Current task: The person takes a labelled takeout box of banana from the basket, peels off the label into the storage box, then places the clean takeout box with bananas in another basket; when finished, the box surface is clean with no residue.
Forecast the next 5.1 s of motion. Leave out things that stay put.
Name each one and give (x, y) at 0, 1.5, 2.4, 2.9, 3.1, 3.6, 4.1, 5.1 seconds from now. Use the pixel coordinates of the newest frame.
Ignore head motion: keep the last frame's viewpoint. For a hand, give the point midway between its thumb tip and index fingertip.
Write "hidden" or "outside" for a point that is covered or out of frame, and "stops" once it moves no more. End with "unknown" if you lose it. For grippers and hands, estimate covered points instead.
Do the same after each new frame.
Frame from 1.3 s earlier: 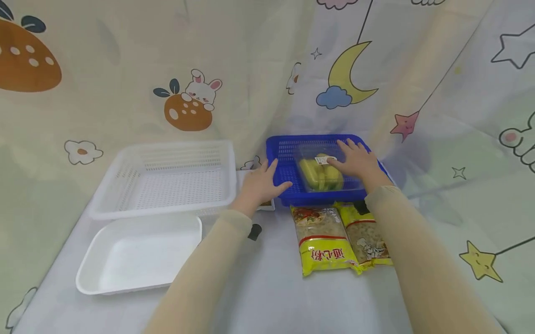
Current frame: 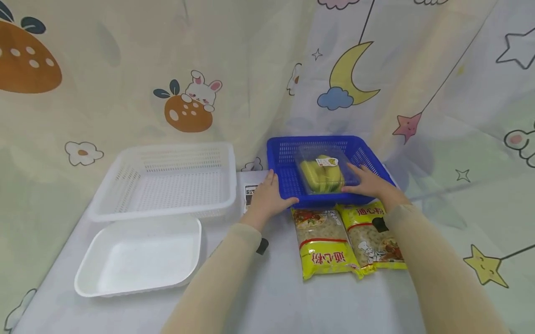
clear plastic box of bananas: (323, 172) (320, 158) (286, 158) (276, 164) (274, 168) (263, 182) (257, 198) (257, 230)
white banana label sticker: (327, 161) (327, 146) (292, 146) (280, 153) (278, 156) (267, 170) (259, 190) (256, 223)
right hand: (347, 176) (347, 163) (321, 165) (312, 171) (314, 169) (311, 174) (305, 183) (294, 210)

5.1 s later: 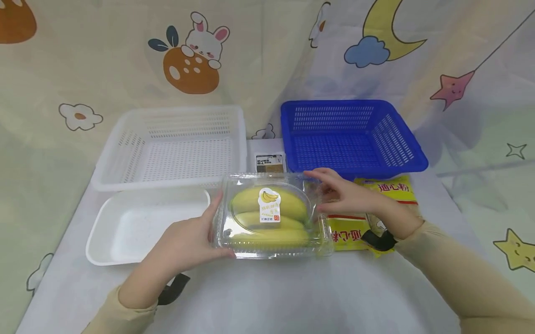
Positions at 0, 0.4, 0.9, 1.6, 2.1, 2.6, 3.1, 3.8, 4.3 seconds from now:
left hand: (229, 224) (232, 233) (230, 229) (231, 224) (230, 223) (239, 214) (247, 216) stops
right hand: (312, 192) (310, 197) (304, 199) (301, 196) (300, 197) (300, 197) (301, 197) (280, 200) (273, 208)

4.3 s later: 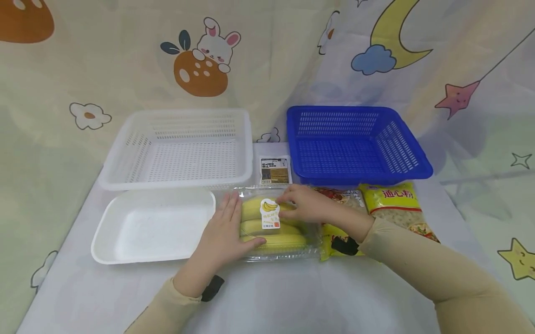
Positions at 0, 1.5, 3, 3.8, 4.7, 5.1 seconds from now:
white banana label sticker: (270, 214) (268, 213) (230, 202) (161, 206) (155, 226) (170, 229)
right hand: (279, 210) (272, 203) (234, 194) (159, 195) (150, 217) (163, 221)

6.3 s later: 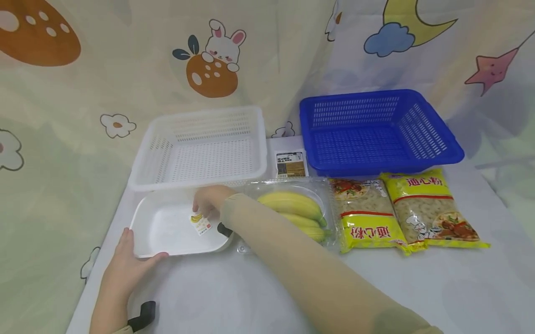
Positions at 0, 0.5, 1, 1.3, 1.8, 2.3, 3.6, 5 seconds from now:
clear plastic box of bananas: (286, 212) (286, 212) (286, 212) (286, 212) (286, 212) (285, 215) (262, 175) (204, 144)
left hand: (146, 242) (145, 242) (146, 242) (153, 234) (240, 226) (256, 222) (223, 187) (177, 145)
right hand: (200, 217) (175, 209) (205, 199) (286, 189) (331, 213) (322, 225) (310, 185) (232, 138)

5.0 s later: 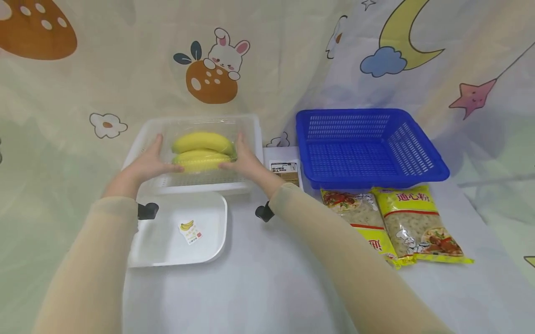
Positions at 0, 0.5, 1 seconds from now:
left hand: (173, 149) (177, 161) (178, 162)
right hand: (230, 146) (231, 156) (232, 158)

